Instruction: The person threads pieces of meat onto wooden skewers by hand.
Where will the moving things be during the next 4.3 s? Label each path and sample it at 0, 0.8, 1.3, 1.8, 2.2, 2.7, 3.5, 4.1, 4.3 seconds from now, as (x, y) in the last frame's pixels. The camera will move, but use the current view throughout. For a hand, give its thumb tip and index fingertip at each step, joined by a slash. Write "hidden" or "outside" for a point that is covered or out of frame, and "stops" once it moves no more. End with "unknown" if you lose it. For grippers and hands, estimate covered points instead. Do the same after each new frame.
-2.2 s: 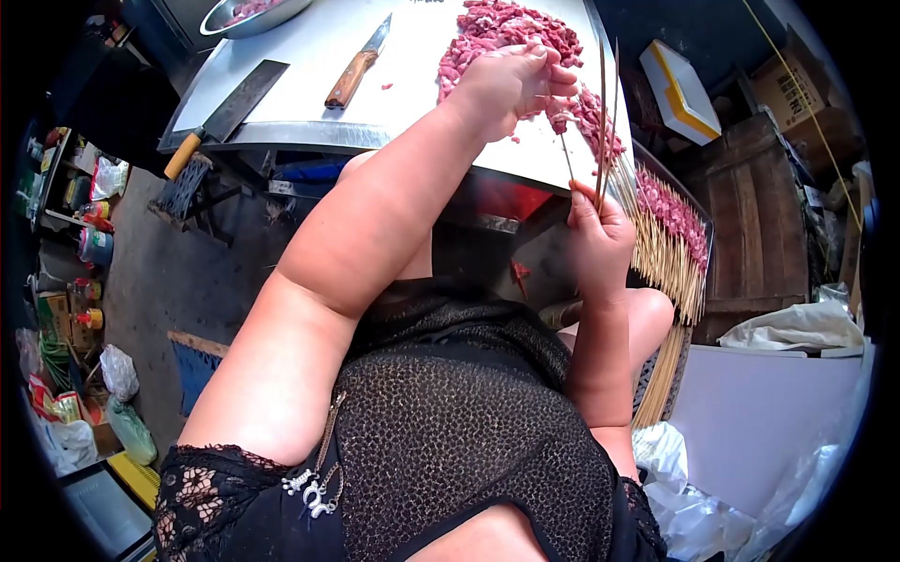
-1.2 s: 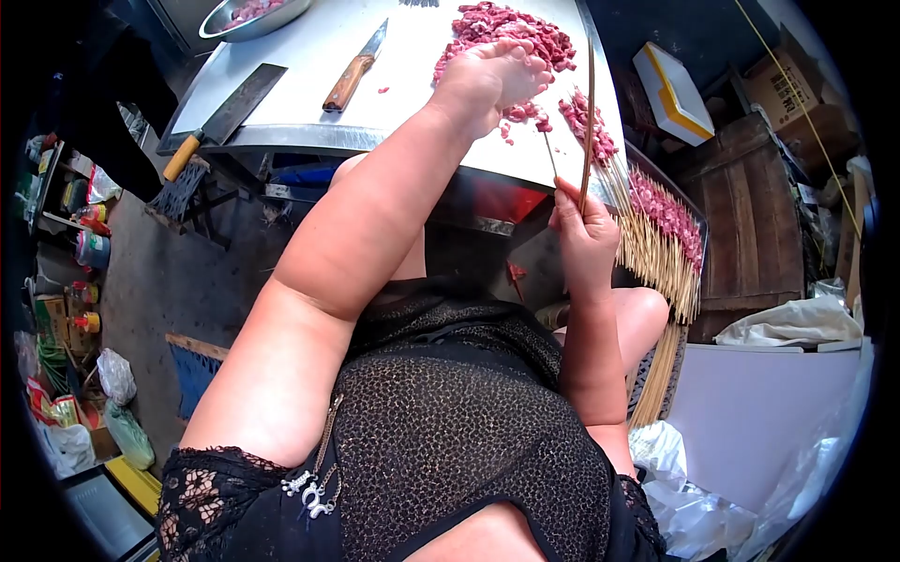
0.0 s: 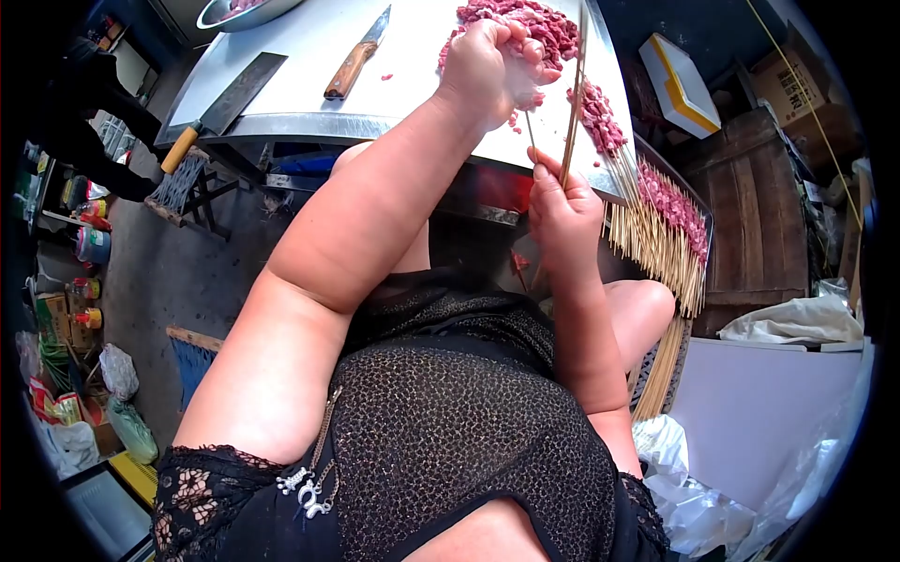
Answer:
wooden skewer with meat: (526, 110) (540, 117) (584, 117) (594, 123) (542, 128) (545, 135) (553, 119) (549, 130) (553, 130)
bunch of bare wooden skewers: (575, 101) (573, 107) (630, 123) (639, 134) (586, 131) (585, 132) (600, 120) (594, 128) (596, 130)
piece of raw meat: hidden hidden hidden hidden (510, 44) (522, 44) (529, 37) stops
left hand: (500, 32)/(525, 37) (552, 42)/(568, 79) (496, 64)/(493, 58) (521, 111)/(517, 98) (505, 37)/(509, 28) (520, 35)/(522, 27) (522, 34)/(538, 41) (511, 31)/(524, 37) (518, 33)/(532, 38)
right hand: (539, 171)/(527, 155) (544, 176)/(535, 160) (587, 178)/(580, 164) (597, 189)/(589, 173) (560, 194)/(551, 180) (566, 199)/(558, 186) (565, 187)/(561, 172) (570, 202)/(563, 186) (576, 203)/(572, 189)

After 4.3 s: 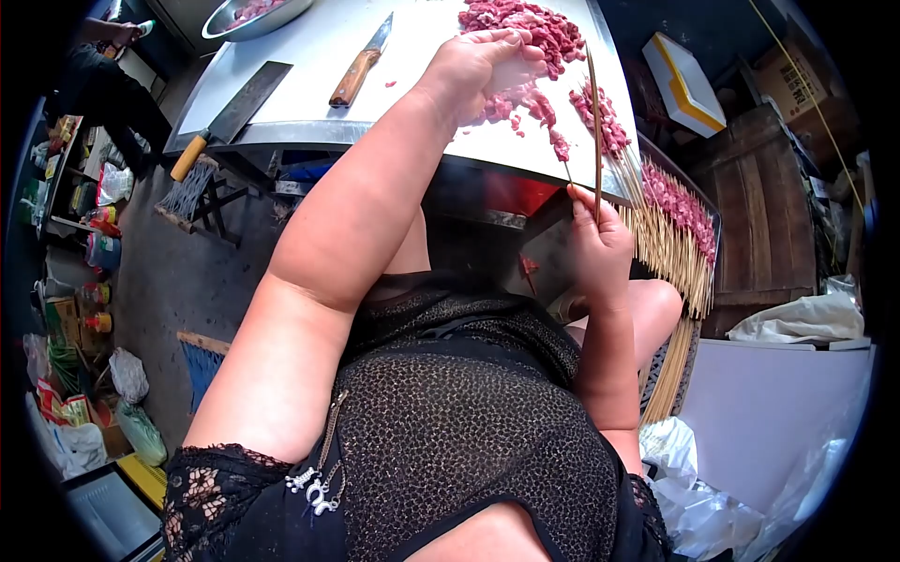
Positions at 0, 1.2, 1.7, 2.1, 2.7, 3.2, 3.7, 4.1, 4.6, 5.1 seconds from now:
wooden skewer with meat: (554, 133) (558, 119) (534, 100) (535, 89) (592, 111) (627, 122) hidden hidden hidden hidden
bunch of bare wooden skewers: (596, 132) (600, 113) (590, 98) (588, 88) (598, 93) (639, 115) (587, 121) (600, 124) (590, 128) (599, 129)
piece of raw meat: hidden hidden hidden hidden hidden hidden (503, 42) (506, 33) (510, 37) (524, 45)
left hand: (516, 37)/(529, 42) (510, 27)/(536, 36) (506, 20)/(532, 23) (500, 26)/(531, 29) (520, 15)/(556, 41) (522, 87)/(510, 82) (500, 40)/(511, 54) (495, 28)/(515, 42) (505, 31)/(522, 42) (519, 41)/(534, 51)
right hand: (578, 205)/(575, 191) (586, 189)/(580, 178) (558, 177)/(546, 163) (562, 163)/(550, 147) (573, 174)/(566, 155) (643, 159)/(645, 149) (580, 178)/(571, 196) (568, 188)/(566, 184) stops

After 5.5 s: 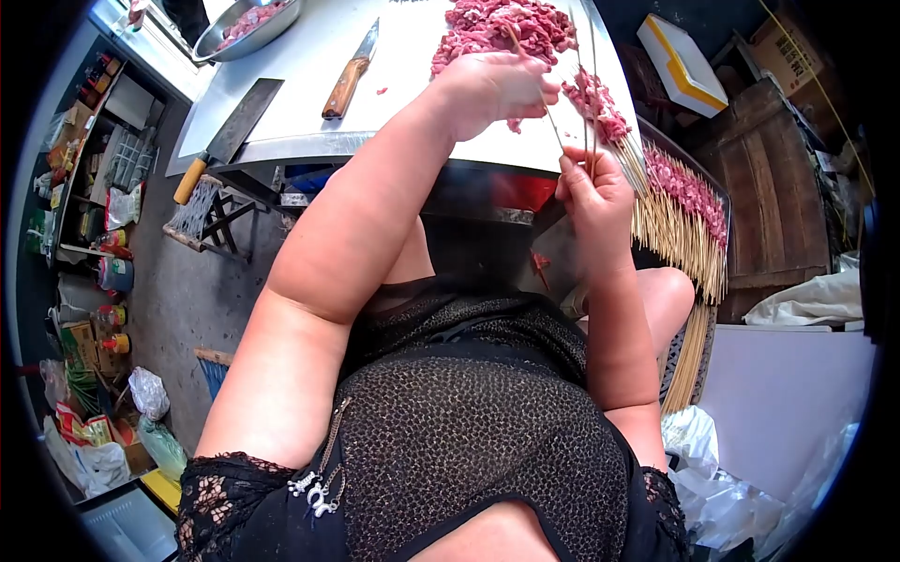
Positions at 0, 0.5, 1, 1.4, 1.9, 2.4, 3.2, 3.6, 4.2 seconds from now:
wooden skewer with meat: (543, 101) (578, 110) (534, 118) (537, 103) (520, 118) (523, 119) (522, 111) (522, 113) (518, 128)
bunch of bare wooden skewers: (588, 96) (622, 111) (576, 121) (586, 107) (566, 118) (566, 126) (567, 112) (566, 114) (564, 131)
piece of raw meat: (534, 81) (571, 86) (528, 104) (531, 91) (514, 105) (516, 107) (517, 97) (515, 98) (515, 116)
left hand: (521, 51)/(536, 60) (513, 84)/(511, 74) (469, 54)/(474, 39) (456, 51)/(476, 33) (460, 24)/(459, 30) (457, 13)/(463, 25) (474, 25)/(488, 33) (477, 24)/(495, 38) (477, 48)/(506, 51)
right hand: (564, 162)/(562, 157) (594, 171)/(592, 164) (564, 180)/(561, 175) (566, 173)/(561, 167) (550, 184)/(546, 175) (555, 185)/(553, 179) (550, 173)/(547, 167) (553, 176)/(549, 171) (538, 197)/(536, 191)

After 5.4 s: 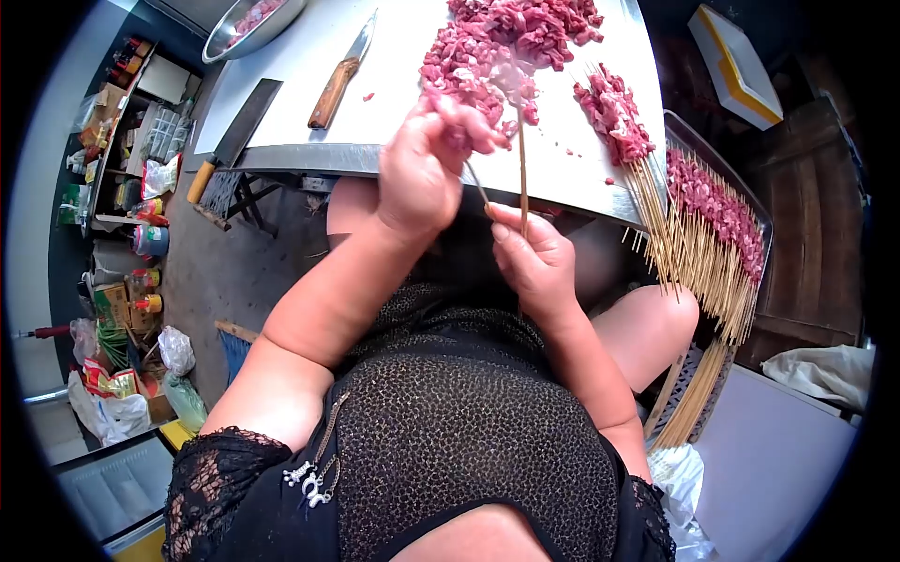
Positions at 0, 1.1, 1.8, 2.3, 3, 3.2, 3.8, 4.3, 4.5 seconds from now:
wooden skewer with meat: (463, 152) (526, 160) (528, 162) (522, 188) (552, 156) (523, 166) (537, 165) (536, 164) (537, 155)
bunch of bare wooden skewers: (522, 162) (577, 157) (576, 158) (579, 180) (615, 167) (580, 168) (593, 165) (591, 166) (596, 160)
piece of raw meat: (457, 140) (539, 186) (542, 189) (530, 208) (560, 179) (533, 186) (548, 188) stops
left hand: (441, 114)/(450, 119) (479, 67)/(501, 69) (485, 82)/(504, 81) (493, 131)/(517, 133) (420, 115)/(409, 113) (447, 84)/(457, 78) (496, 75)/(499, 65) (511, 87)/(516, 78) (494, 74)/(511, 75)
right hand: (497, 233)/(487, 210) (560, 241)/(554, 220) (563, 240)/(557, 221) (549, 258)/(542, 239) (571, 237)/(565, 215) (554, 240)/(546, 221) (568, 242)/(560, 223) (560, 240)/(555, 218) (567, 237)/(563, 215)

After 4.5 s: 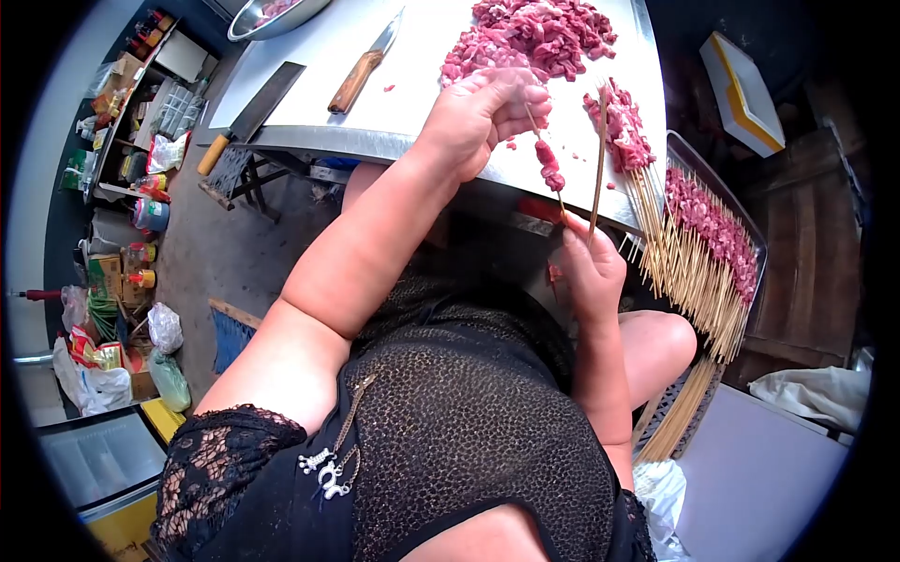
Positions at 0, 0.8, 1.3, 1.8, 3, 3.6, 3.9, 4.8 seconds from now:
wooden skewer with meat: (544, 155) (539, 150) (533, 150) (703, 74) hidden hidden hidden hidden
wooden skewer with meat: hidden hidden hidden hidden (499, 136) (510, 141) (517, 148) (522, 149)
bunch of bare wooden skewers: (599, 163) (599, 151) (567, 152) (713, 93) (535, 135) (544, 138) (555, 144) (560, 147)
piece of raw meat: hidden hidden hidden hidden (461, 63) (477, 79) (493, 93) (500, 87)
left hand: (512, 74)/(528, 77) (518, 94)/(542, 106) (521, 77)/(537, 88) (446, 12)/(459, 14) (457, 65)/(482, 68) (467, 76)/(488, 75) (482, 90)/(508, 94) (487, 84)/(514, 90)
right hand: (567, 233)/(565, 213) (565, 227)/(559, 207) (551, 229)/(551, 203) (707, 177)/(710, 153) (530, 209)/(528, 192) (534, 215)/(533, 196) (539, 222)/(538, 201) (545, 230)/(546, 209)

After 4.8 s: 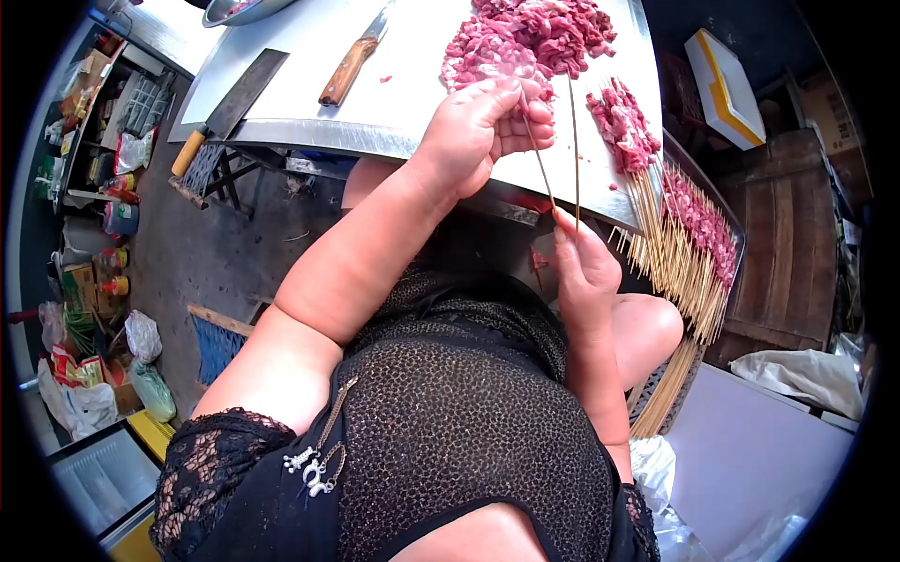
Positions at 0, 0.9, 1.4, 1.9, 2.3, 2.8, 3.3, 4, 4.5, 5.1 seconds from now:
wooden skewer with meat: (537, 152) (536, 169) (590, 147) (546, 140) (545, 147) (546, 150) (558, 141) (554, 153) (542, 158) (552, 155)
bunch of bare wooden skewers: (575, 152) (582, 158) (636, 154) (584, 136) (583, 144) (588, 145) (599, 137) (591, 148) (578, 151) (595, 144)
piece of raw meat: (523, 90) (532, 147) (591, 159) (549, 150) (549, 163) (551, 164) (560, 154) (561, 173) (548, 179) (556, 169)
left hand: (512, 86)/(536, 94) (530, 125)/(548, 141) (497, 73)/(513, 61) (509, 61)/(531, 72) (510, 63)/(529, 71) (519, 73)/(538, 81) (546, 114)/(558, 110) (511, 61)/(534, 104) (519, 76)/(535, 79) (536, 100)/(557, 107)
right hand: (560, 234)/(559, 212) (546, 230)/(541, 209) (593, 214)/(587, 194) (564, 207)/(557, 191) (561, 216)/(556, 199) (562, 217)/(558, 199) (567, 210)/(564, 189) (573, 222)/(576, 200) (557, 224)/(560, 202) (563, 215)/(558, 195)

